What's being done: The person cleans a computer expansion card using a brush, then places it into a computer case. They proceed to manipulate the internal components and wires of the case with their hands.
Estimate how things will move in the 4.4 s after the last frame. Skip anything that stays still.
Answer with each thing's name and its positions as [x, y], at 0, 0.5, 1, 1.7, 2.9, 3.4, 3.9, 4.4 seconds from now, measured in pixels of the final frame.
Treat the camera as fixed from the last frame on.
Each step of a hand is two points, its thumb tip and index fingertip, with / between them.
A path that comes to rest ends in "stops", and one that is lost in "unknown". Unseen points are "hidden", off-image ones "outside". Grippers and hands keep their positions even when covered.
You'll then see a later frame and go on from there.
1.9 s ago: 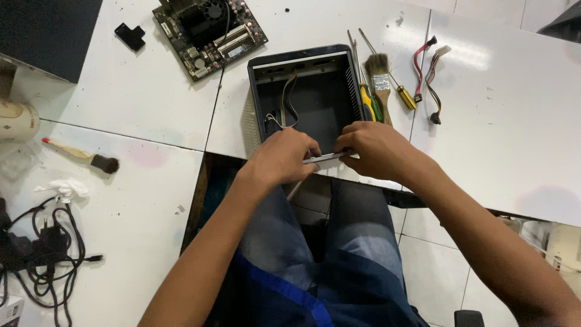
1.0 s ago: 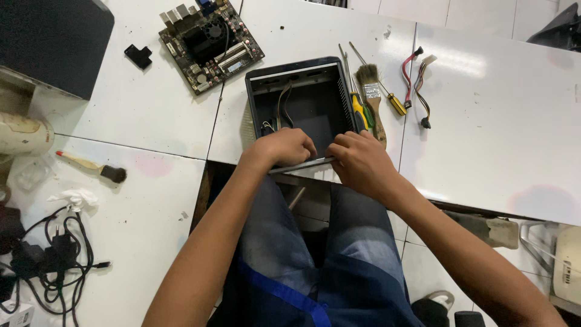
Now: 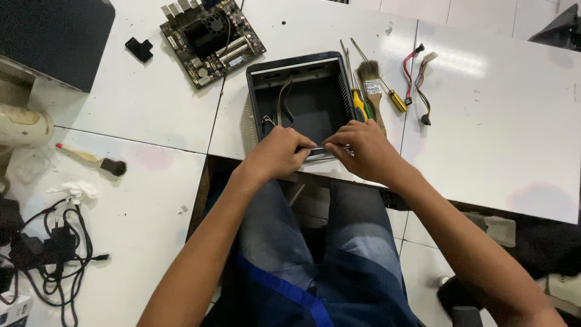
thin silver I/O shield plate: [319, 151] [316, 152] [312, 159] [316, 157] [320, 156] [307, 157] [304, 153] [288, 155]
left hand: [309, 150]/[316, 147] [309, 152]/[310, 147] [299, 165]/[305, 156] [309, 162]/[309, 153] [315, 158]/[316, 149] [279, 162]/[286, 155] [272, 164]/[270, 154] [269, 163]/[272, 152]
right hand: [326, 148]/[324, 148] [325, 144]/[327, 147] [332, 156]/[327, 154] [330, 132]/[326, 129] [329, 162]/[327, 156] [332, 156]/[326, 151] [336, 151]/[330, 147] [293, 154]/[288, 154]

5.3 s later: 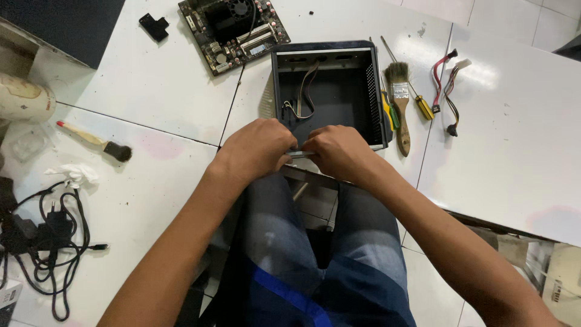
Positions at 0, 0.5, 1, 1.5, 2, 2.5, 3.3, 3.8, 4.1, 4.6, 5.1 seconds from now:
thin silver I/O shield plate: [307, 154] [310, 155] [326, 154] [325, 153] [326, 154] [325, 155] [325, 154] [333, 153] [331, 152] [332, 153] [337, 153]
left hand: [287, 160]/[286, 149] [290, 159]/[284, 155] [289, 158]/[285, 146] [286, 154]/[285, 150] [282, 150]/[284, 147] [283, 158]/[283, 148] [282, 152]/[280, 145] [310, 154]/[311, 151] [306, 149]/[306, 150] [309, 152]/[306, 150] [315, 153]/[315, 152]
right hand: [312, 155]/[306, 154] [315, 157]/[311, 155] [354, 158]/[347, 150] [359, 153]/[355, 150] [360, 155]/[356, 151] [363, 155]/[363, 152] [359, 157]/[356, 150] [362, 159]/[357, 153] stops

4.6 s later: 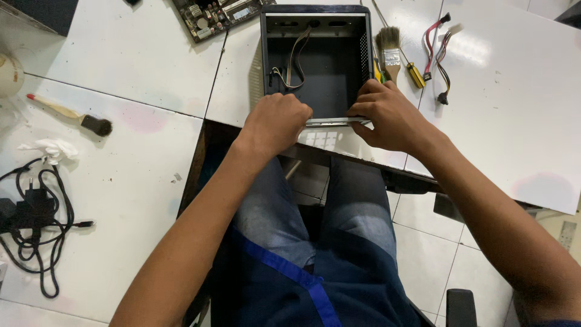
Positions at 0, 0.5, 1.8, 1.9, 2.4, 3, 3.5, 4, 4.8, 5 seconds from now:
thin silver I/O shield plate: [322, 123] [327, 123] [359, 123] [362, 122] hidden hidden [363, 123] [350, 125] [329, 127] [326, 128]
left hand: [299, 122]/[295, 121] [305, 125]/[304, 123] [344, 123]/[343, 120] [347, 122]/[345, 121] [353, 116]/[347, 129] [356, 120]/[348, 129] [352, 120]/[347, 128] [350, 124]/[348, 128] [292, 133]/[288, 126] [286, 136]/[285, 125]
right hand: [354, 126]/[350, 120] [355, 130]/[350, 120] [374, 116]/[372, 107] [370, 113]/[369, 107] [372, 105]/[368, 103] [369, 110]/[368, 107] [375, 125]/[369, 120] [366, 128]/[366, 124] [365, 125]/[364, 119] [365, 126]/[364, 118]

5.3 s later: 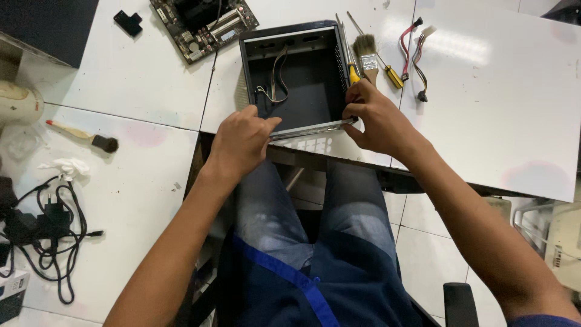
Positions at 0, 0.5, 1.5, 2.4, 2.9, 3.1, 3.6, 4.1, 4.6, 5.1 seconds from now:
thin silver I/O shield plate: [309, 131] [280, 134] [273, 134] [271, 135] [288, 135] [298, 135] [297, 133] [304, 128] stops
left hand: [264, 138]/[272, 127] [266, 140]/[273, 128] [259, 140]/[276, 111] [253, 138]/[266, 117] [264, 135]/[273, 126] [271, 137]/[271, 132] [274, 137]/[271, 132] [289, 128]/[284, 128] [303, 125]/[289, 125] [304, 132]/[293, 126]
right hand: [344, 127]/[343, 119] [288, 137]/[285, 133] [283, 137]/[285, 133] [275, 138]/[275, 136] [302, 134]/[295, 121] [321, 134]/[318, 128] [318, 137]/[319, 131] [303, 133]/[307, 131] [304, 132]/[313, 131] [307, 135]/[310, 130]

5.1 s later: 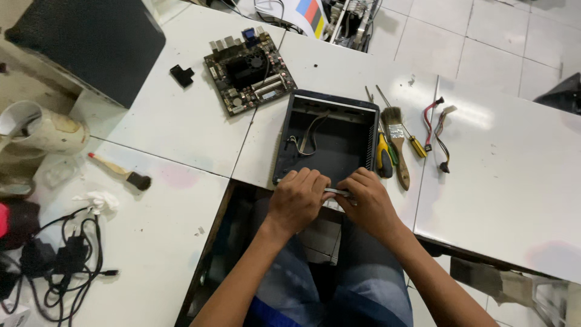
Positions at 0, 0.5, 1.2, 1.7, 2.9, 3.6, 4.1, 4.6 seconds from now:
left hand: [334, 192]/[323, 185] [336, 193]/[323, 186] [333, 194]/[325, 191] [321, 190]/[322, 184] [347, 191]/[346, 197] [346, 196]/[346, 205] [348, 191]/[346, 200] [355, 195]/[349, 196]
right hand: [335, 194]/[338, 190] [336, 196]/[338, 193] [338, 200]/[342, 199] [336, 204]/[341, 195] [347, 147]/[344, 152] [370, 141]/[369, 106] [368, 141]/[366, 104] [367, 139]/[363, 103]

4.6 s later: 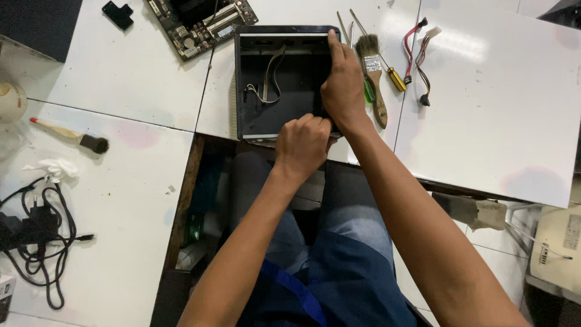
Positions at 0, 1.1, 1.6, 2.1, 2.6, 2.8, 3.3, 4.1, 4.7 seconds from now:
open black computer case: [290, 84] [289, 88] [289, 88] [289, 88] [288, 87] [288, 88] [289, 88] [301, 76] [296, 80]
thin silver I/O shield plate: hidden [312, 138] hidden hidden hidden hidden hidden [292, 130] [289, 130]
left hand: [329, 137]/[322, 138] [304, 146]/[299, 133] [321, 134]/[320, 138] [314, 134]/[319, 142] [315, 136]/[322, 144] [317, 135]/[324, 142] [333, 134]/[329, 142] [279, 133]/[271, 123] [279, 134]/[274, 128]
right hand: [340, 73]/[333, 29] [336, 67]/[325, 31] [336, 67]/[325, 31] [340, 69]/[329, 29] [340, 68]/[328, 30] [340, 71]/[328, 30] [340, 72]/[328, 31] [302, 130]/[320, 125] [291, 134]/[306, 129]

